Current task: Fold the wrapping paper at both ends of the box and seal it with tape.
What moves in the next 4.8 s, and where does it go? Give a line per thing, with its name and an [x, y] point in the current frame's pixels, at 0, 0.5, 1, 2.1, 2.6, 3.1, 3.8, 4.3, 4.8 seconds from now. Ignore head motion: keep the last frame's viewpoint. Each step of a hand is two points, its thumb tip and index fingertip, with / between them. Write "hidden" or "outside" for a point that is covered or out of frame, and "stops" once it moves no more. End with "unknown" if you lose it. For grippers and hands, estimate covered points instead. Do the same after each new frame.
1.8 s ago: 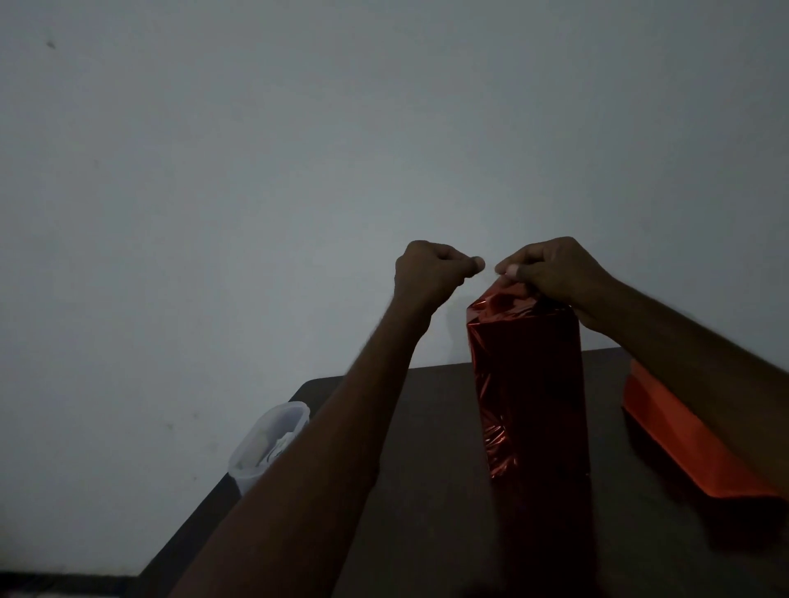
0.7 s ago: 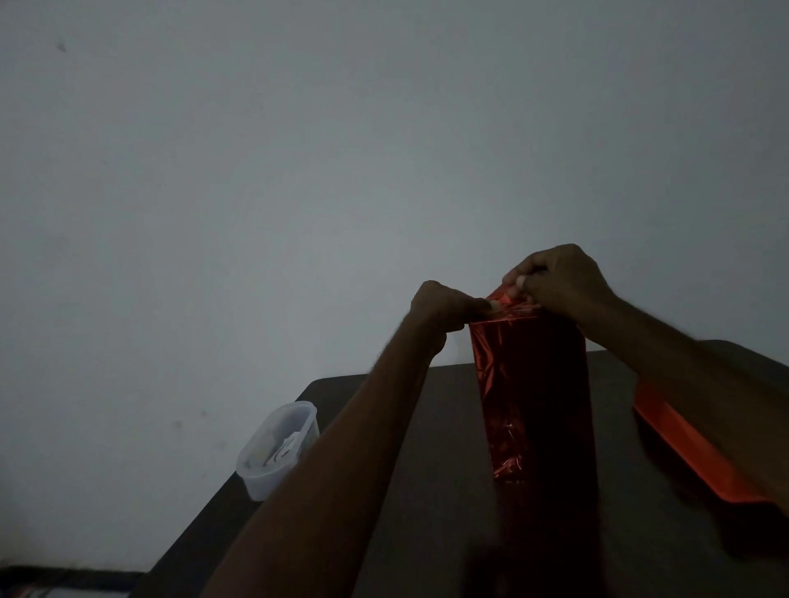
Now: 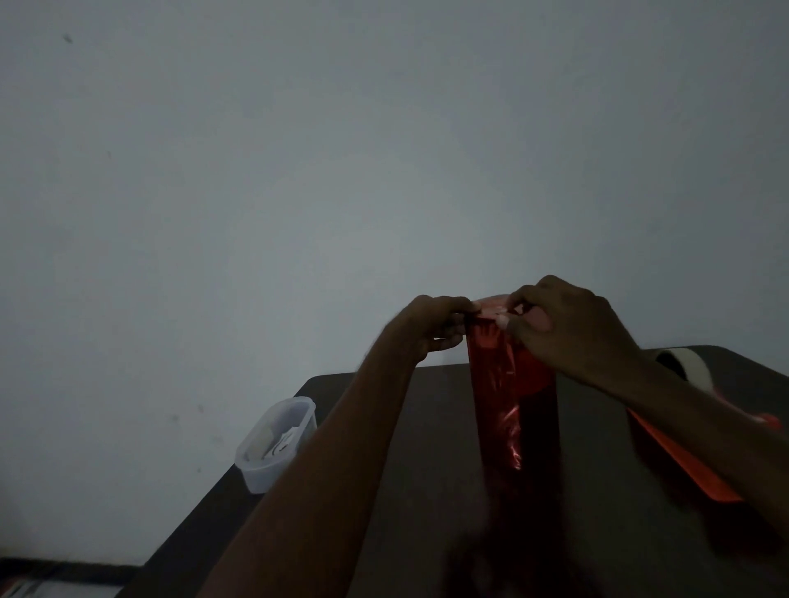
box wrapped in red foil: [514, 388] [518, 393] [517, 379] [521, 392] [518, 393] [523, 397] [539, 396] [564, 398] [566, 396]
left hand: [477, 311]/[471, 314] [447, 287]/[457, 277] [490, 280]/[491, 275] [514, 300]/[509, 301] [503, 310]/[512, 297] [519, 314]/[516, 313] [542, 329]/[520, 298] [569, 327]/[545, 294] [574, 329]/[544, 296]
right hand: [500, 318]/[510, 308] [469, 348]/[521, 296] [534, 342]/[530, 316] [547, 306]/[535, 296] [550, 306]/[527, 304] [554, 304]/[527, 304] [674, 355]/[690, 357] [739, 404]/[759, 408] [764, 425]/[759, 436]

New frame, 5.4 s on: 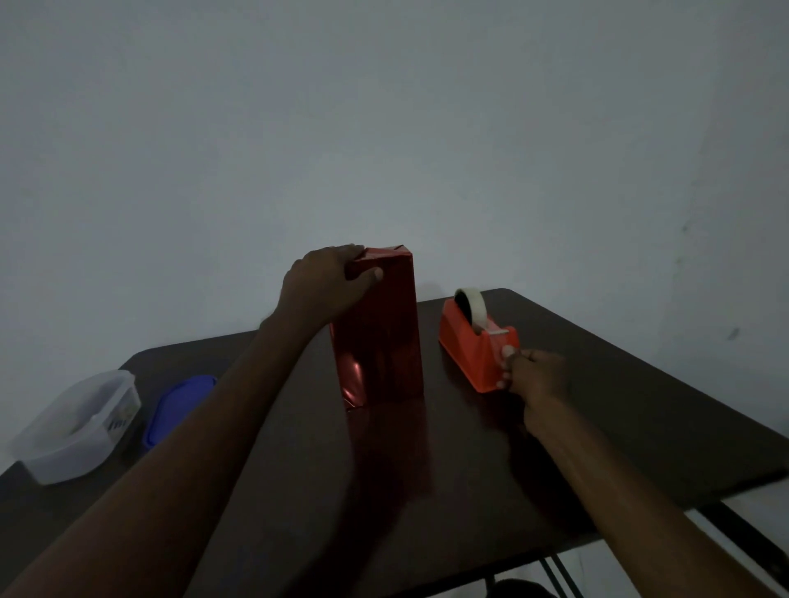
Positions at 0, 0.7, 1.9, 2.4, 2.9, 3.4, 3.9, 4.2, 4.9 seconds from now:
left hand: [378, 269]/[361, 243] [376, 269]/[360, 243] [374, 271]/[348, 238] [375, 273]/[348, 243] [375, 272]/[349, 247] [376, 272]/[352, 251] [364, 253]/[343, 278] [366, 247]/[338, 259] [366, 254]/[353, 259]
right hand: [504, 347]/[501, 357] [497, 359]/[496, 363] [362, 232]/[371, 236] [359, 237]/[372, 240] [359, 243]/[371, 245] [361, 251]/[394, 249] [374, 249]/[383, 264] stops

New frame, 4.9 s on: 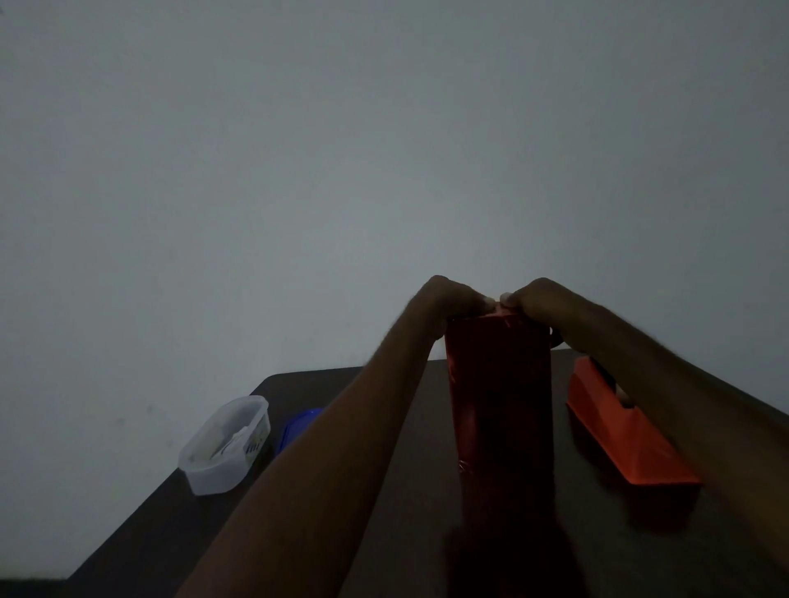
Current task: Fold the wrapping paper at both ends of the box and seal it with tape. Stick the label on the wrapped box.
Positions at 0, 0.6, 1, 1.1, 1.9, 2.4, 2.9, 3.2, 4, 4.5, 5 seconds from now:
box wrapped in red foil: [501, 392] [501, 391] [502, 390] [502, 388] [460, 405] [431, 445] stops
left hand: [491, 305]/[475, 308] [487, 286]/[473, 304] [465, 297]/[460, 306] [451, 279]/[464, 299] [428, 361]/[423, 395] [400, 399]/[388, 428] [277, 376]/[263, 390] [230, 431]/[241, 435] [236, 447]/[247, 431] [227, 417]/[231, 403] [209, 398]/[216, 394]
right hand: [502, 301]/[512, 316] [504, 300]/[511, 315] [517, 298]/[511, 312] [533, 277]/[520, 300] [475, 357]/[487, 372] [451, 393]/[471, 422] [326, 382]/[352, 365] [230, 477]/[272, 426] [224, 488]/[266, 440] [225, 487]/[270, 437] [227, 479]/[271, 436]

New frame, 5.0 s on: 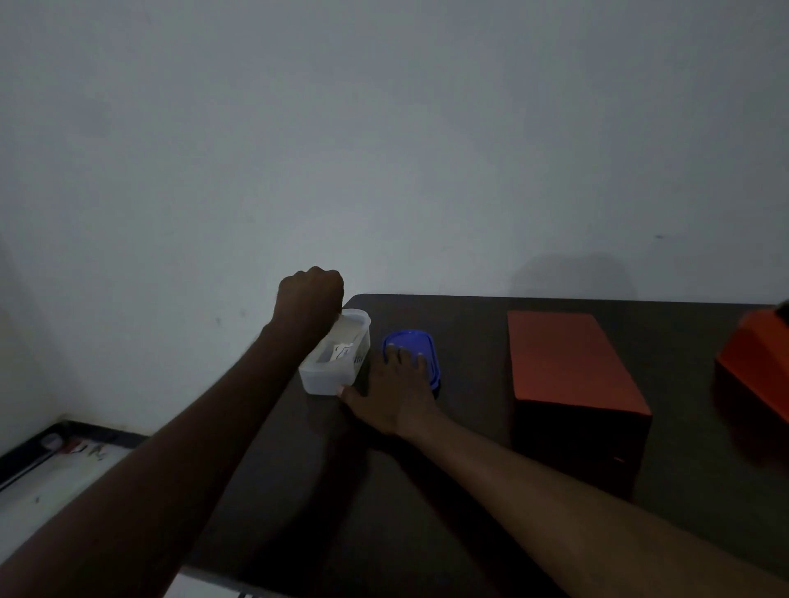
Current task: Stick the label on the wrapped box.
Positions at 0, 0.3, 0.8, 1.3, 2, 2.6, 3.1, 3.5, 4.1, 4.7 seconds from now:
white label with red picture: [343, 330] [363, 295] [485, 272] [562, 286] [602, 292] [603, 293] [618, 257] [621, 249] stops
left hand: [323, 304]/[327, 302] [352, 288]/[347, 289] [467, 285]/[475, 280] [561, 251]/[559, 252] [594, 259]/[592, 255] [596, 275]/[604, 258] [564, 268]/[602, 259] [606, 259]/[607, 257] [604, 262]/[599, 261] [605, 266]/[601, 265]
right hand: [341, 384]/[376, 350] [384, 311]/[384, 337] [493, 263]/[494, 274] [589, 258]/[591, 259] [619, 251]/[628, 260] [623, 257]/[629, 259] [627, 260]/[616, 263] [622, 257]/[609, 272] [618, 263]/[608, 273] [619, 266]/[609, 272]

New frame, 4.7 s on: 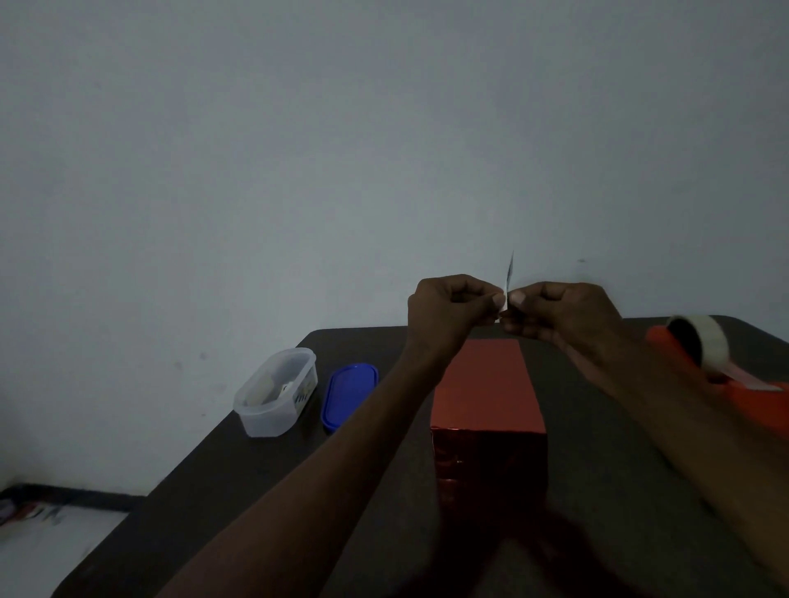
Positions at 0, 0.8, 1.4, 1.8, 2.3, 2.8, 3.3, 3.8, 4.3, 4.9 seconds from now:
left hand: [497, 300]/[496, 299] [497, 297]/[498, 295] [496, 300]/[497, 298] [495, 303]/[498, 300] [501, 301]/[503, 307] [501, 302]/[512, 301] [503, 303]/[507, 296] stops

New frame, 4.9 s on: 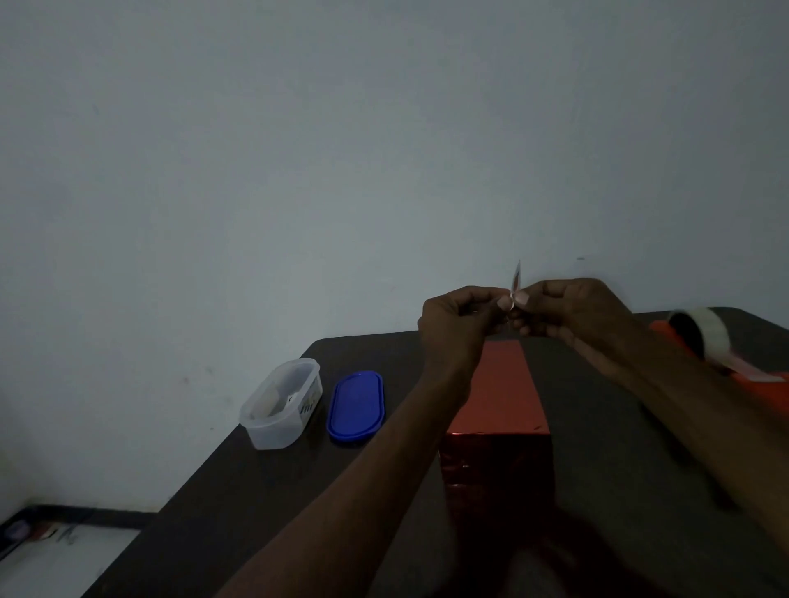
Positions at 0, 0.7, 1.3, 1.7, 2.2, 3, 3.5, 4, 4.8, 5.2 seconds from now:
white label with red picture: [515, 284] [524, 286] [531, 284] [532, 287] [532, 289] [535, 285] [536, 282] [537, 286] [501, 328] [485, 336]
white label backing paper: hidden hidden hidden hidden hidden hidden hidden hidden [434, 336] [413, 425]
left hand: [503, 301]/[505, 298] [504, 306]/[507, 300] [507, 306]/[512, 300] [512, 299]/[517, 304] [510, 305]/[515, 308] [513, 302]/[514, 303] [513, 303]/[515, 297] [521, 298]/[526, 302] [399, 342]/[405, 338] [385, 417]/[381, 415]
right hand: [516, 297]/[508, 308] [516, 302]/[510, 309] [517, 301]/[514, 310] [521, 299]/[518, 313] [522, 303]/[517, 314] [523, 296]/[513, 303] [526, 298]/[518, 304] [526, 296]/[523, 309] [522, 326]/[520, 337] [512, 334]/[508, 336]

